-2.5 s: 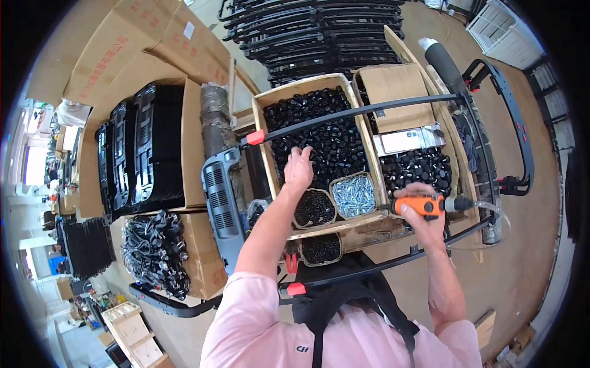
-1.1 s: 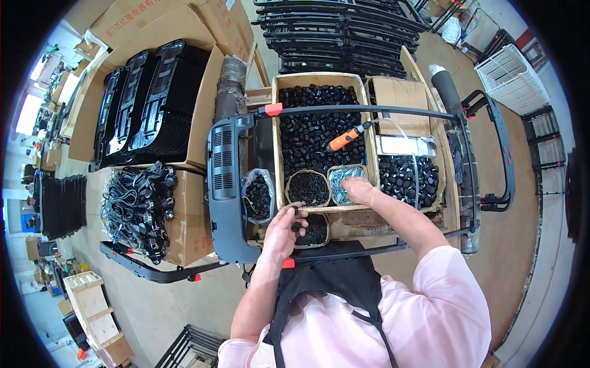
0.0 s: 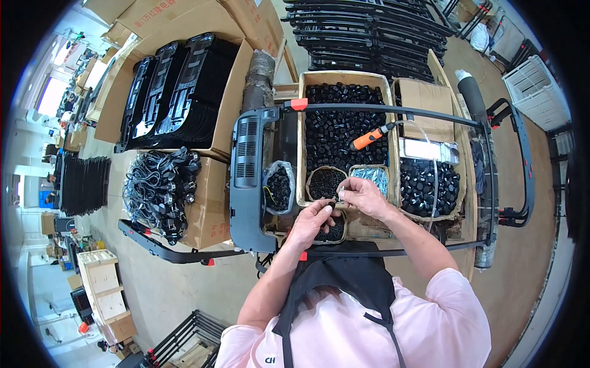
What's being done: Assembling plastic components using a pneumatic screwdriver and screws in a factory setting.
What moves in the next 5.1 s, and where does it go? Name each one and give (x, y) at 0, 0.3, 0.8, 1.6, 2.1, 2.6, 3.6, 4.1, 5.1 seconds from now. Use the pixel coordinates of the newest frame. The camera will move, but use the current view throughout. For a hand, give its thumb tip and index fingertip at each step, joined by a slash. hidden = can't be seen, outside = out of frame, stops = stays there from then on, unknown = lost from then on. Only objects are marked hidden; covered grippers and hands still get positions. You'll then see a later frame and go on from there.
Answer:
silver screw: (337, 195) (336, 201) hidden hidden hidden (247, 198) hidden hidden hidden
left hand: (330, 208)/(335, 203) (333, 209)/(337, 207) (324, 208)/(334, 210) (277, 232)/(285, 226) (250, 240)/(263, 239) (251, 224)/(259, 219) (246, 197)/(262, 194) (250, 227)/(268, 224) (301, 216)/(314, 217)
right hand: (341, 195)/(340, 194) (339, 201)/(337, 199) (340, 203)/(333, 200) (273, 208)/(269, 199) (240, 213)/(235, 206) (244, 195)/(244, 190) (247, 186)/(242, 176) (242, 144)/(240, 137) (336, 187)/(333, 180)

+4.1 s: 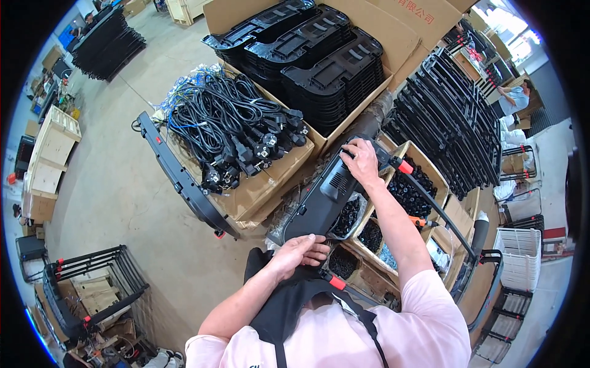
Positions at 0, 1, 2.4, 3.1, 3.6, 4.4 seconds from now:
orange pneumatic screwdriver: (418, 222) (418, 222) (418, 222) (409, 206) (431, 227) (432, 219)
handful of small black screws: hidden hidden (368, 242) (361, 252) (358, 239) (353, 218)
left hand: (312, 234)/(323, 239) (354, 251)/(357, 256) (370, 230)/(376, 236) (365, 243)/(368, 247) (365, 234)/(365, 239) (355, 208)/(364, 209)
right hand: (344, 155)/(346, 148) (366, 237)/(366, 230) (406, 228)/(407, 227) (395, 205)/(401, 204) (417, 222)/(424, 214) (420, 216)/(426, 203)

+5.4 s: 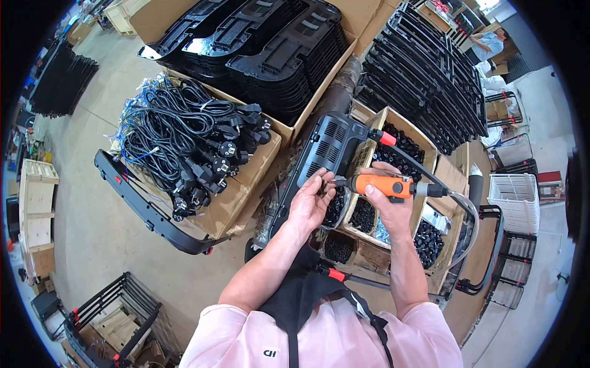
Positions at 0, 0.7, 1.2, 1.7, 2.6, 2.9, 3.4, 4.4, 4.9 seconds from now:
orange pneumatic screwdriver: (387, 186) (383, 183) (382, 173) (368, 125) (346, 110) (347, 110) (372, 149) (360, 136) (346, 127)
handful of small black screws: (323, 187) (326, 179) (334, 183) hidden hidden hidden (322, 167) hidden hidden
left hand: (316, 177)/(325, 172) (318, 168)/(325, 161) (325, 170)/(334, 167) (334, 190)/(339, 193) (321, 177)/(331, 180) (317, 166)/(326, 167) (311, 155)/(322, 153) (334, 185)/(345, 185) (334, 203)/(345, 203)
right hand: (368, 187)/(377, 165) (366, 181)/(376, 162) (366, 171)/(377, 154) (351, 125)/(361, 111) (330, 119)/(334, 105) (330, 120)/(334, 106) (355, 152)/(361, 130) (342, 140)/(351, 120) (328, 134)/(333, 119)

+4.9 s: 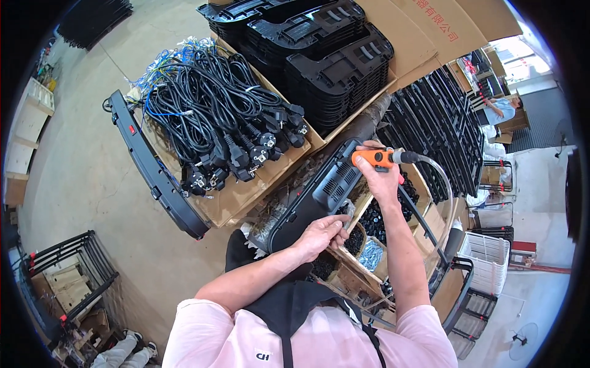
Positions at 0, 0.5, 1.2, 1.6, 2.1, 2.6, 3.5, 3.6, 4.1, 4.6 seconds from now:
orange pneumatic screwdriver: (376, 157) (383, 163) (373, 243) (367, 239) (348, 222) (334, 216) (356, 248) (355, 247) (352, 242) (336, 244)
handful of small black screws: hidden hidden (314, 230) (313, 230) hidden hidden (299, 236) stops
left hand: (340, 222)/(348, 224) (321, 219)/(327, 227) (309, 212)/(319, 216) (308, 220)/(319, 219) (310, 236)/(319, 235) (305, 234)/(313, 236) (293, 221)/(303, 223) stops
right hand: (358, 159)/(365, 146) (365, 164)/(374, 148) (356, 245)/(368, 222) (350, 241)/(363, 217) (329, 225)/(339, 202) (316, 220)/(320, 204) (335, 252)/(347, 227) unknown

